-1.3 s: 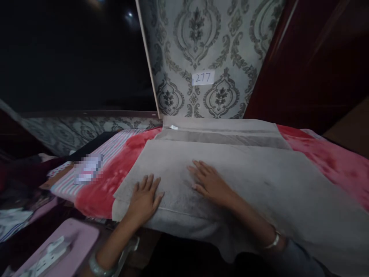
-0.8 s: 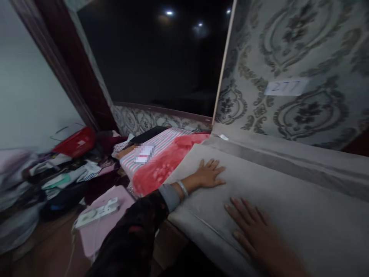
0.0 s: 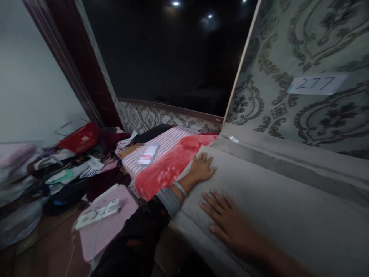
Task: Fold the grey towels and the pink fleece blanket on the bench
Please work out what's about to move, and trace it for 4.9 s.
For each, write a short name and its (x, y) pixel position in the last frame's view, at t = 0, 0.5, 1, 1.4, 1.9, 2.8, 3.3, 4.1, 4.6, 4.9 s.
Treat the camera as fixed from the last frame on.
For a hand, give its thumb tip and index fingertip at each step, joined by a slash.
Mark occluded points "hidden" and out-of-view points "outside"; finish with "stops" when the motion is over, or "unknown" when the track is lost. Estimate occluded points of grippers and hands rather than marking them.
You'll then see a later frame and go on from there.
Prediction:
grey towel: (283, 217) (270, 216) (269, 217) (276, 235) (273, 213) (273, 213) (273, 213) (288, 215) (287, 217) (291, 221)
left hand: (216, 169)/(212, 158) (209, 164)/(206, 155) (207, 163)/(205, 155) (208, 160)/(206, 153) (219, 162)/(219, 155) (251, 174)/(248, 163) (258, 173)/(250, 162) (262, 174)/(252, 162) stops
right hand: (209, 230)/(199, 207) (212, 164)/(209, 156) (211, 153)/(212, 146) (259, 174)/(259, 164) outside outside outside unknown

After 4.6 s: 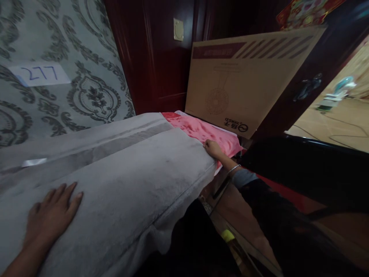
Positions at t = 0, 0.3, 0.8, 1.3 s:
right hand: (205, 146)/(204, 146) (208, 146)/(205, 147) (186, 162)/(182, 152) (177, 160)/(173, 150)

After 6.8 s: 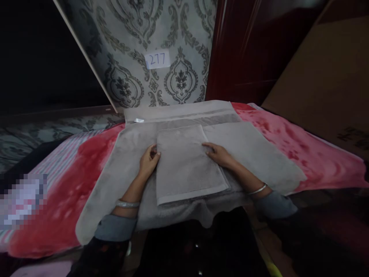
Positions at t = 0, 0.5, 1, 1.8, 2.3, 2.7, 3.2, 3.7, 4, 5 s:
left hand: (160, 153)/(156, 145) (164, 155)/(159, 145) (166, 155)/(161, 145) (165, 156)/(160, 145) (170, 153)/(171, 142) (198, 150)/(202, 141) (198, 134)/(198, 130) (194, 129)/(193, 130) stops
right hand: (206, 152)/(200, 143) (206, 152)/(201, 144) (208, 152)/(204, 144) (208, 158)/(205, 147) (188, 179)/(184, 162) stops

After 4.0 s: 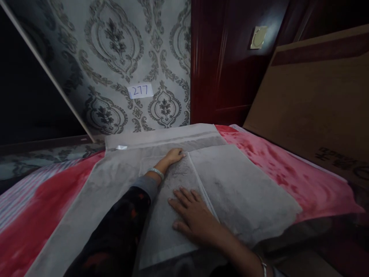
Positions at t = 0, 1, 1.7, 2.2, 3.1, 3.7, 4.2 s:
left hand: (184, 155)/(182, 156) (183, 154)/(181, 157) (187, 166)/(188, 158) (186, 166)/(187, 158) (164, 175)/(163, 165) (163, 176)/(161, 165) (161, 172)/(160, 163)
right hand: (171, 227)/(167, 201) (176, 230)/(168, 204) (177, 230)/(169, 205) (185, 244)/(177, 217) (187, 206)/(185, 188) (183, 183)/(183, 169) (267, 211)/(263, 200)

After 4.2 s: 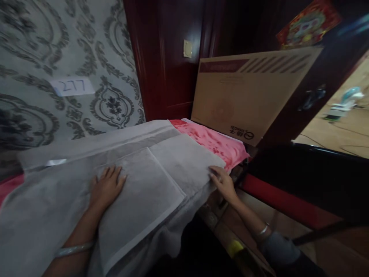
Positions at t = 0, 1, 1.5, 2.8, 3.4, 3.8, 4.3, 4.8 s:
grey towel: (163, 178) (164, 181) (146, 195) (152, 192) (152, 191) (151, 186) stops
left hand: (123, 176)/(120, 168) (116, 172)/(120, 168) (104, 172)/(117, 169) (123, 165)/(121, 167) (120, 158)/(122, 160) (122, 158)/(121, 159) (119, 162)/(120, 161) (116, 163)/(120, 160)
right hand: (210, 174)/(207, 169) (210, 153)/(212, 154) (146, 208)/(128, 206) (161, 224)/(135, 209) (160, 217)/(136, 219) (160, 218)/(134, 217) (153, 225)/(131, 221) (150, 226)/(132, 223)

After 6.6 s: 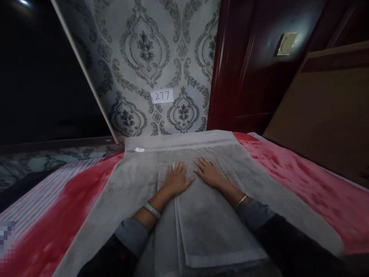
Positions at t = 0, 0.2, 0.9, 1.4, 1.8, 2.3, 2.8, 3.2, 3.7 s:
left hand: (194, 177)/(187, 164) (193, 179)/(185, 166) (188, 183)/(183, 169) (194, 190)/(195, 178) (196, 195)/(195, 179) (191, 191)/(190, 177) (190, 188)/(189, 175) (189, 188)/(189, 175) (181, 183)/(184, 175)
right hand: (195, 168)/(195, 160) (196, 169)/(195, 161) (204, 180)/(201, 169) (195, 229)/(185, 208) outside/(187, 262) outside/(175, 247) outside/(182, 267) (229, 267)/(220, 231) (200, 233)/(191, 204)

